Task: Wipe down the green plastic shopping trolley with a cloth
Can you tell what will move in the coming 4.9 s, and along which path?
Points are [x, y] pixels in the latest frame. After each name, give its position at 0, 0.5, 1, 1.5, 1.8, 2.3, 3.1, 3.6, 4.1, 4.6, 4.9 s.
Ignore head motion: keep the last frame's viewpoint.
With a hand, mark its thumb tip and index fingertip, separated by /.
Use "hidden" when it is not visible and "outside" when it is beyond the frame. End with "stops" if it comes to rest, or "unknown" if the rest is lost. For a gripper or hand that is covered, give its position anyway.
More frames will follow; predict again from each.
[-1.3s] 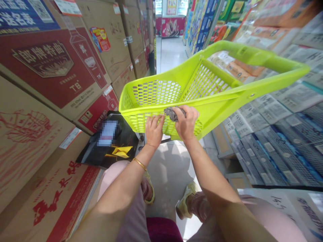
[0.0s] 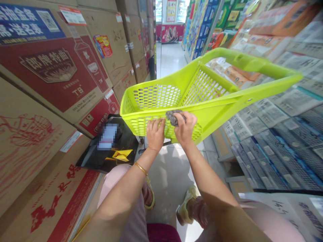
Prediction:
grey cloth: [173, 118] [170, 127] [158, 114] [180, 110] [157, 114] [179, 109] [166, 109] [171, 115] [168, 134] [175, 117] [171, 127]
left hand: [162, 126]/[165, 120] [163, 126]/[165, 120] [163, 124]/[165, 124] [164, 123]/[166, 119] [163, 123]/[165, 121] [164, 122]/[165, 118] [166, 125]/[169, 120] [169, 125]/[168, 126] [166, 123]/[168, 118] stops
right hand: [179, 121]/[172, 114] [173, 128]/[167, 124] [161, 116]/[156, 109] [183, 113]/[179, 104] [159, 115]/[155, 109] [183, 111]/[175, 103] [170, 111]/[164, 103] [174, 118]/[169, 113] [172, 133]/[168, 130] [179, 118]/[175, 111] [173, 128]/[169, 125]

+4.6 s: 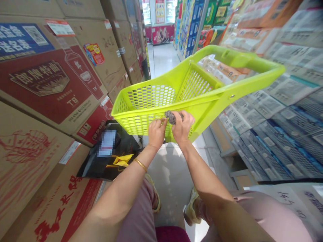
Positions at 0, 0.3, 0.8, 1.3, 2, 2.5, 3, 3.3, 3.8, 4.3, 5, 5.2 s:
grey cloth: [172, 118] [169, 128] [171, 127] [170, 126] [171, 127] [171, 126] [174, 115] [170, 120] [171, 129] [172, 113] [177, 114] [175, 103]
green plastic shopping trolley: [180, 98] [180, 98] [181, 98] [182, 97] [182, 97] [181, 98] [178, 97] [177, 98] [176, 98] [176, 98] [174, 97] [174, 95]
left hand: [165, 124]/[167, 121] [164, 124]/[167, 120] [164, 124]/[167, 119] [164, 123]/[167, 120] [165, 123]/[167, 118] [165, 123]/[168, 120] [164, 123]/[169, 119] [165, 124]/[166, 125] [166, 124]/[168, 119] [167, 124]/[167, 121] [168, 120]/[167, 114] [166, 112]/[167, 103]
right hand: [176, 118]/[171, 112] [171, 129]/[167, 125] [174, 126]/[169, 122] [171, 126]/[168, 123] [174, 125]/[169, 121] [173, 128]/[168, 124] [179, 118]/[173, 112] [174, 123]/[169, 118] [173, 129]/[168, 126] [176, 115]/[171, 110] [181, 119]/[175, 112] [178, 108]/[174, 100]

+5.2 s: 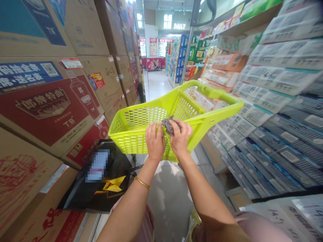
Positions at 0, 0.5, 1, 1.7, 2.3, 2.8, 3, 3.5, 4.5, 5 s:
grey cloth: [169, 126] [181, 126] [168, 130] [168, 130] [187, 130] [176, 141] [175, 145] [180, 136] [177, 147] [177, 146]
left hand: [161, 133]/[162, 126] [165, 130]/[163, 126] [164, 131]/[164, 128] [165, 131]/[164, 129] [164, 131]/[161, 127] [173, 130]/[173, 125] [175, 130]/[173, 125] [175, 132]/[172, 126] [172, 135]/[172, 125] [168, 156]/[169, 148]
right hand: [172, 131]/[168, 124] [184, 130]/[179, 123] [170, 135]/[165, 127] [173, 135]/[167, 126] [189, 137]/[186, 125] [178, 143]/[174, 136] [177, 147]/[172, 140] [184, 138]/[180, 132] [181, 149]/[176, 144] [181, 151]/[177, 142]

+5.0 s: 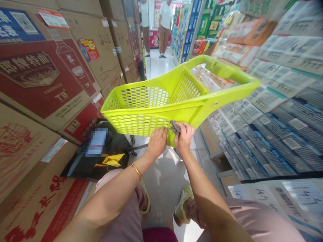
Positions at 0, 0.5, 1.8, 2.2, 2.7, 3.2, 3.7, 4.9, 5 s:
grey cloth: [175, 128] [170, 125] [169, 135] [167, 140] [168, 131] [168, 139] [172, 129] [171, 134] [171, 134]
right hand: [179, 132]/[176, 123] [174, 128]/[170, 123] [170, 136]/[167, 133] [169, 140]/[166, 137] [172, 131]/[169, 128] [170, 142]/[166, 138] [176, 129]/[174, 125] [173, 138]/[171, 133] [174, 137]/[172, 132]

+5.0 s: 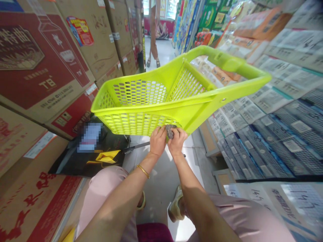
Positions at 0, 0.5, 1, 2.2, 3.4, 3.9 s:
grey cloth: [170, 131] [178, 117] [185, 118] [190, 113] [190, 105] [188, 106]
left hand: [165, 133]/[168, 129] [172, 122]/[174, 115] [184, 102]/[181, 99] [178, 104]/[174, 106] [185, 103]/[184, 106] [183, 105]/[181, 108]
right hand: [173, 135]/[171, 129] [180, 119]/[180, 112] [185, 118]/[187, 113] [197, 115]/[195, 103] [195, 110]/[193, 99] [192, 111]/[190, 99]

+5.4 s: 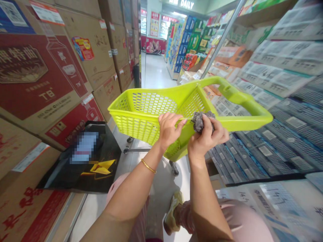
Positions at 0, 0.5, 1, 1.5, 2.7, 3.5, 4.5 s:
grey cloth: [199, 121] [206, 124] [184, 139] [185, 137] [185, 134] [181, 137] [178, 142]
green plastic shopping trolley: [177, 114] [176, 113] [171, 114] [173, 112] [165, 110] stops
left hand: [187, 120]/[183, 119] [185, 120]/[181, 118] [182, 123]/[181, 115] [182, 124]/[177, 114] [178, 142]/[175, 142] [177, 143]/[175, 142] [168, 151]/[170, 145]
right hand: [199, 124]/[202, 116] [208, 129]/[208, 119] [187, 145]/[184, 136] [187, 143]/[186, 135] [186, 138]/[184, 132] [183, 141]/[181, 136] [179, 146]/[177, 141]

